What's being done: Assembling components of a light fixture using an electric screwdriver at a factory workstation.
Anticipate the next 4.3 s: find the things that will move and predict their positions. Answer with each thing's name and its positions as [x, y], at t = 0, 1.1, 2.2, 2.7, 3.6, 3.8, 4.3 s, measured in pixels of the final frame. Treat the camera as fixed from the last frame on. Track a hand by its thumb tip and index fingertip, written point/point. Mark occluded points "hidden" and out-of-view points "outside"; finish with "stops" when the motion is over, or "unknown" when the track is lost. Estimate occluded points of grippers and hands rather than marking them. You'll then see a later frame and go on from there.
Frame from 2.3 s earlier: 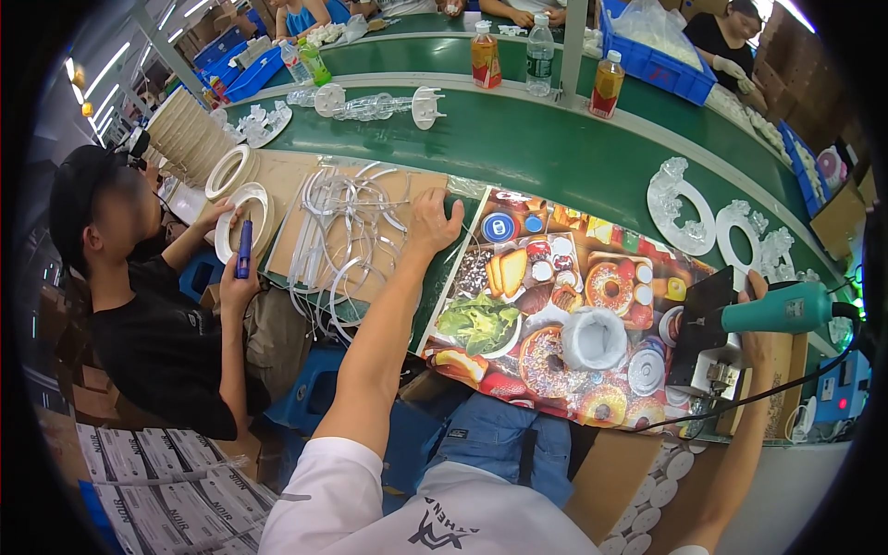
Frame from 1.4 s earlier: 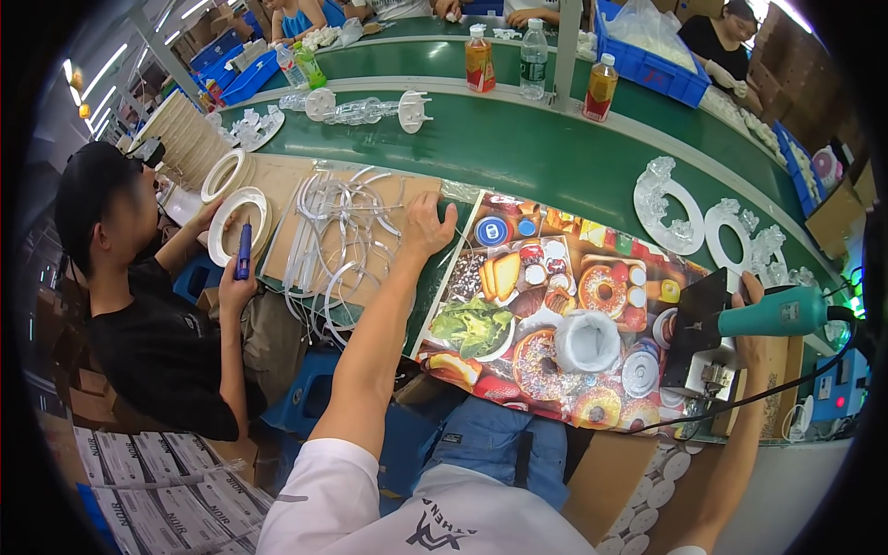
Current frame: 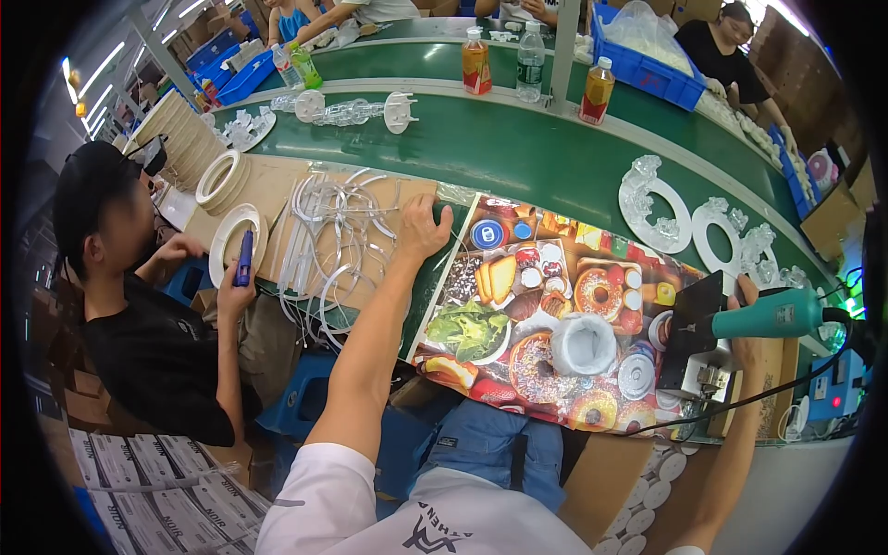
left hand: [446, 209]/[437, 202] [443, 209]/[434, 203] [446, 208]/[437, 203] [449, 209]/[437, 203] [531, 240]/[525, 227] [575, 290]/[576, 270] [598, 342]/[600, 307]
right hand: [735, 302]/[744, 279] [734, 300]/[742, 278] [738, 301]/[747, 278] [741, 301]/[747, 279] [718, 295]/[727, 276] [725, 290]/[731, 271] [788, 300]/[789, 271]

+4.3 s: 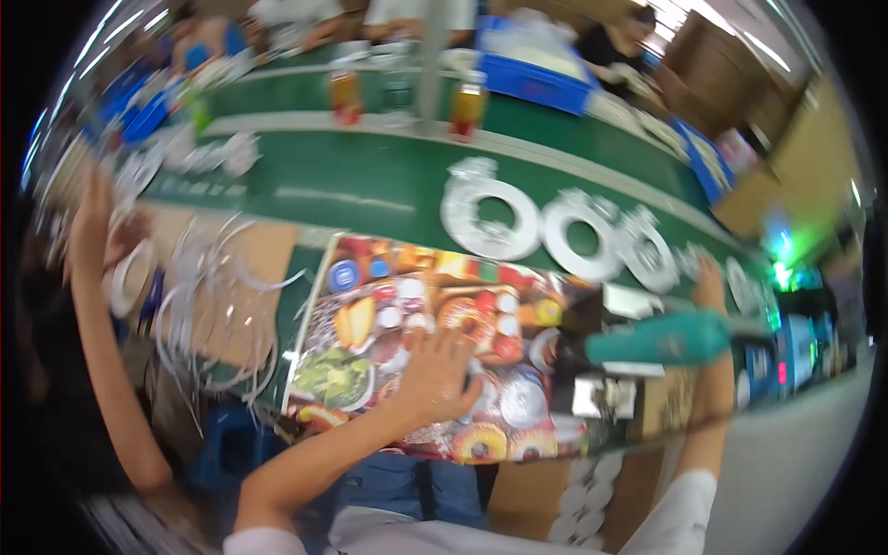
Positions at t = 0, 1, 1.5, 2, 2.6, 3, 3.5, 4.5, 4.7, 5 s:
clear plastic lamp column: [697, 264] [708, 264] [692, 344] [620, 498] [569, 506] [544, 506] [478, 499] [477, 495] [490, 509] [514, 523]
white round base with pegs: hidden hidden hidden hidden hidden hidden [664, 551] [664, 551] [672, 495] [690, 505]
left hand: [474, 375]/[469, 339] [487, 375]/[475, 337] [500, 420]/[501, 387] [540, 510]/[561, 476] [488, 495]/[496, 468] [440, 473]/[458, 447] [362, 387]/[415, 386] [445, 505]/[444, 446] [485, 519]/[483, 474] [529, 529]/[538, 509]
right hand: [703, 284]/[700, 256] [700, 259]/[706, 239] unknown

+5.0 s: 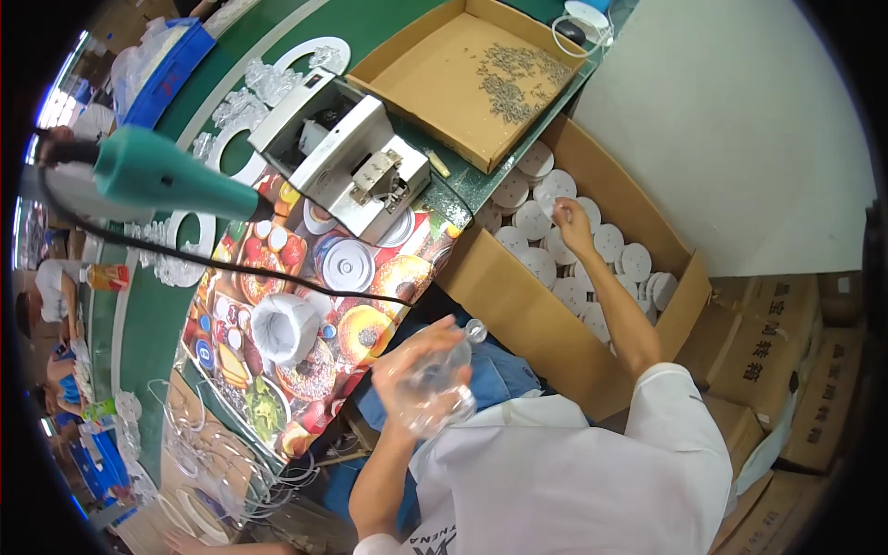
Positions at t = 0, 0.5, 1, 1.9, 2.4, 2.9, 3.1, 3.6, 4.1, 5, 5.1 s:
teal electric screwdriver: [173, 178] [173, 178] [173, 178] [173, 178] [173, 178] [173, 178] [173, 178] [207, 194] [259, 166] [317, 110] [301, 104]
clear plastic lamp column: [433, 384] [488, 303] [470, 317] [458, 317] [447, 302] [356, 395] [339, 441] [275, 465] [187, 405] [264, 347] [265, 350]
white round base with pegs: [556, 194] [575, 239] [522, 282] [451, 305] [359, 407] [285, 445] [281, 403] [260, 449] [170, 296] [209, 294] [205, 286]
left hand: [468, 367]/[451, 342] [544, 272]/[524, 266] [531, 279]/[519, 271] [521, 274]/[508, 266] [500, 268]/[489, 259] [361, 362]/[350, 348] [306, 409]/[293, 381] [257, 474]/[251, 444] [134, 391]/[116, 362] [215, 320]/[188, 304] [212, 314]/[184, 299]
right hand: [558, 209]/[556, 207] [630, 206]/[612, 213] [590, 235]/[585, 237] [559, 238]/[556, 239] [471, 300]/[477, 251] unknown

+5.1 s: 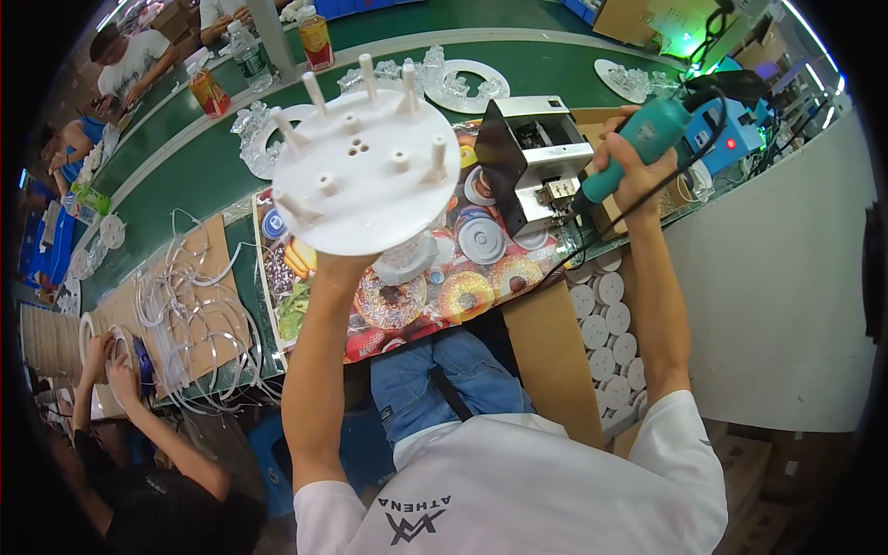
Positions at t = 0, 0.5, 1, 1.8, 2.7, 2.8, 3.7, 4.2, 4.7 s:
clear plastic lamp column: [405, 255] [399, 260] [391, 255] [392, 253] [399, 238] [399, 238] [399, 250] stops
white round base with pegs: [365, 171] [401, 169] [405, 151] [406, 147] [348, 161] [348, 161] [397, 158] stops
left hand: [383, 194]/[361, 163] [432, 200]/[369, 140] [439, 175]/[409, 128] [439, 170]/[403, 124] [396, 183]/[374, 143] [394, 185]/[373, 144] [431, 187]/[369, 128] [437, 181]/[388, 123] [434, 178]/[388, 128]

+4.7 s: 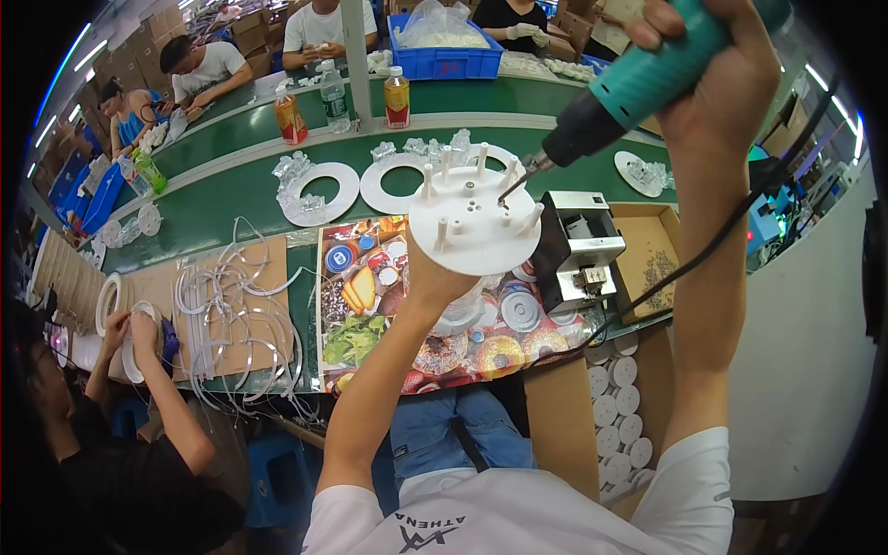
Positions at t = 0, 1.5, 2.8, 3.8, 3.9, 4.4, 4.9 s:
teal electric screwdriver: [655, 72] [710, 135] [658, 75] [632, 77] [632, 77] [617, 77] [625, 82]
right hand: [735, 8]/outside [760, 100]/[742, 56] [739, 17]/[723, 4] outside outside outside outside

